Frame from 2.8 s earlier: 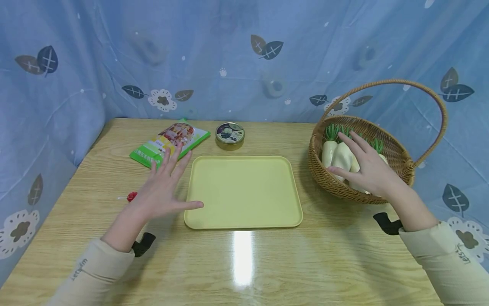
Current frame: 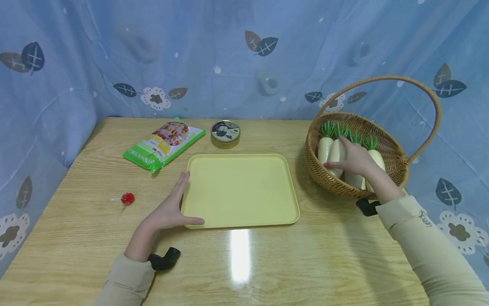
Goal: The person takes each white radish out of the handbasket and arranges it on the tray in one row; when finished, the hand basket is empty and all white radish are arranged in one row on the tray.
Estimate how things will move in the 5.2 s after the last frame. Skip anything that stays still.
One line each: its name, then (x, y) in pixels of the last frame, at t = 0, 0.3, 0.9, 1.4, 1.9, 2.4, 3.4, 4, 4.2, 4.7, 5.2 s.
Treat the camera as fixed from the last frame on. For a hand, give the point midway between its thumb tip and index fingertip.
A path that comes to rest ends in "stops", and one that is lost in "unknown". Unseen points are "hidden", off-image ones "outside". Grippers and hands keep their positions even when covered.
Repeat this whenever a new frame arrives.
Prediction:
white radish with green leaves: (336, 158) (336, 158) (333, 155) (336, 157) (344, 157) (350, 152) (346, 160) (335, 168) (329, 169) (311, 176) (293, 185)
right hand: (335, 149) (335, 148) (331, 150) (334, 147) (343, 142) (351, 134) (348, 142) (336, 150) (331, 151) (311, 159) (290, 168)

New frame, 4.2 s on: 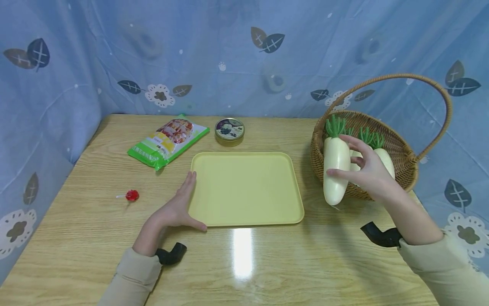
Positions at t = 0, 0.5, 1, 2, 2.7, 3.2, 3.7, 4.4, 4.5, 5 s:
white radish with green leaves: (336, 169) (318, 176) (299, 184) (271, 190) (255, 193) (246, 194) (232, 194) (216, 194) (213, 194) (206, 194)
right hand: (338, 151) (317, 158) (296, 168) (267, 177) (251, 180) (241, 182) (227, 182) (211, 181) (208, 182) (202, 182)

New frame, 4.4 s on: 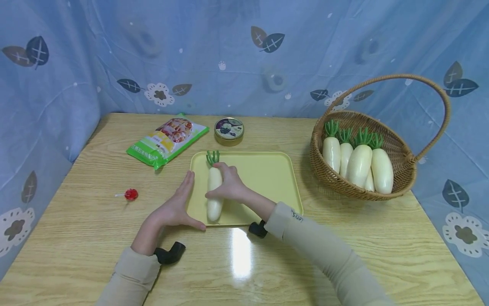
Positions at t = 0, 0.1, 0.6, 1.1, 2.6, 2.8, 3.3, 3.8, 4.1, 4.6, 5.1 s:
white radish with green leaves: (215, 193) (212, 193) (205, 193) stops
right hand: (210, 181) (208, 181) (201, 181) (200, 182) (218, 172) (225, 168) (248, 163) (278, 162) (295, 158) (314, 156) (329, 153)

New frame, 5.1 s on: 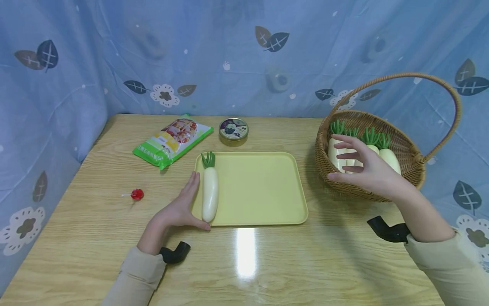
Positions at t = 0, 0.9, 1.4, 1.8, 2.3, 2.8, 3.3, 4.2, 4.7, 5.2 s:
right hand: (334, 153) (355, 158) (373, 153) (378, 151) (382, 150) (383, 149) (386, 154) (385, 161) (388, 158) (389, 154)

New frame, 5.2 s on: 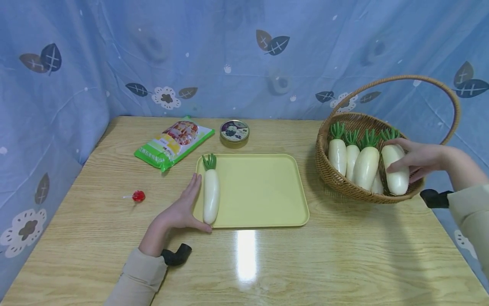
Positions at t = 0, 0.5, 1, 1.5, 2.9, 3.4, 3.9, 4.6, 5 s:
white radish with green leaves: (396, 169) (392, 165) (380, 166) (365, 172) (308, 181) (289, 188) (273, 190) (258, 193) (251, 196)
right hand: (389, 156) (387, 149) (376, 147) (362, 154) (303, 165) (285, 173) (268, 177) (253, 180) (246, 183)

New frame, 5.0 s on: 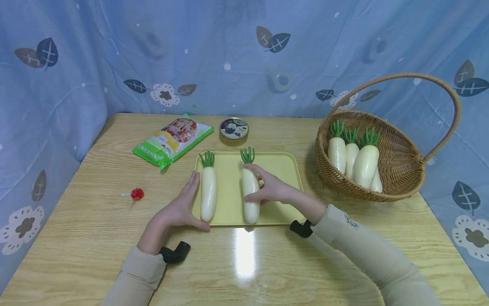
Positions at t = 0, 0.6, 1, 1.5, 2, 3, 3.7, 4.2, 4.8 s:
white radish with green leaves: (251, 195) (236, 196) (229, 195) (225, 194) (221, 193) (222, 194) (226, 193) stops
right hand: (245, 181) (230, 184) (223, 183) (218, 183) (213, 182) (213, 181) (220, 176) (227, 172) (241, 169)

